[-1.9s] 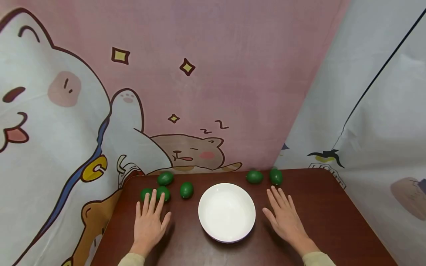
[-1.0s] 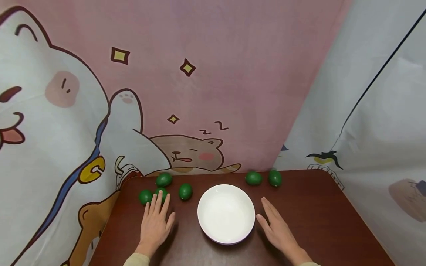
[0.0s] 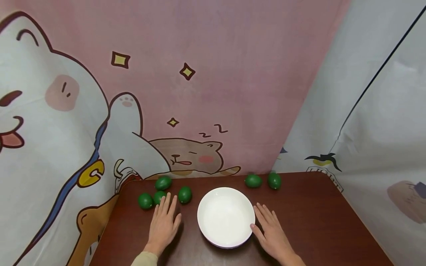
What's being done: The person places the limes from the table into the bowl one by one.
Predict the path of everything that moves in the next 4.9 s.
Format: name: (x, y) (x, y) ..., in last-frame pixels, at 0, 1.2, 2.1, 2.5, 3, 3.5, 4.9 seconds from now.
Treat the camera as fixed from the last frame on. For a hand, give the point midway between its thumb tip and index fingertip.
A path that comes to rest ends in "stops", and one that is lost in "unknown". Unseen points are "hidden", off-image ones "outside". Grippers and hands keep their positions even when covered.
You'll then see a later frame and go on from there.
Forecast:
green lime: (185, 195) (185, 195) (185, 195) (188, 196) (189, 200) (188, 201) (186, 206)
left hand: (182, 206) (189, 197) (193, 195) (194, 196) (195, 201) (195, 202) (191, 204)

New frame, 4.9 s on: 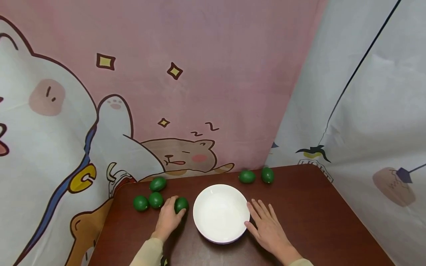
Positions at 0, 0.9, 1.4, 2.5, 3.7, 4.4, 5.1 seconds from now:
green lime: (181, 205) (180, 202) (180, 202) (185, 198) (198, 203) (201, 204) (206, 210)
left hand: (186, 203) (186, 199) (185, 198) (191, 196) (205, 200) (209, 204) (213, 210)

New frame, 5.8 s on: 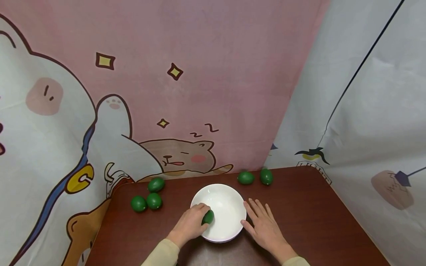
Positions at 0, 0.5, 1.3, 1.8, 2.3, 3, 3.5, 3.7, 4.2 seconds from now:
left hand: (213, 218) (213, 220) (213, 221) (211, 217) (206, 212) (192, 208) (183, 205) (179, 204) (173, 203)

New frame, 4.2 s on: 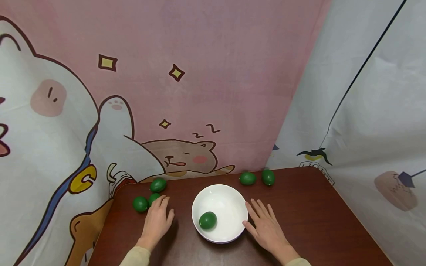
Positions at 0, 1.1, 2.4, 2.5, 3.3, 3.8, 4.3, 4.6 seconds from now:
left hand: (175, 203) (166, 202) (163, 200) (163, 200) (164, 201) (165, 203) (168, 205) (170, 206)

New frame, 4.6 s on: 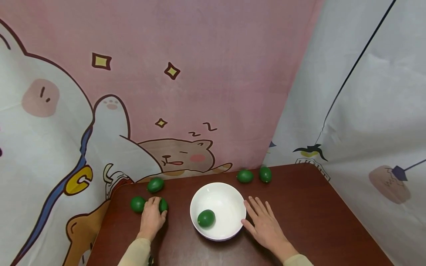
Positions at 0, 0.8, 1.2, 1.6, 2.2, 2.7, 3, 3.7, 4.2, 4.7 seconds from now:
green lime: (160, 205) (164, 208) (165, 209) (167, 210) (168, 210) (170, 209) (171, 206) (175, 200) (179, 199) (185, 198)
left hand: (168, 205) (170, 208) (171, 210) (173, 211) (173, 211) (176, 209) (177, 205) (181, 200) (186, 199) (192, 198)

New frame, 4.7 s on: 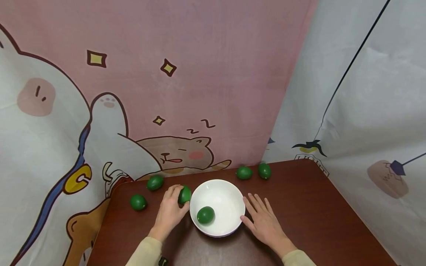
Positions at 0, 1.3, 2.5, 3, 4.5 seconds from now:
green lime: (184, 195) (195, 196) (200, 200) (202, 201) (208, 203)
left hand: (191, 196) (203, 197) (208, 202) (209, 202) (211, 205)

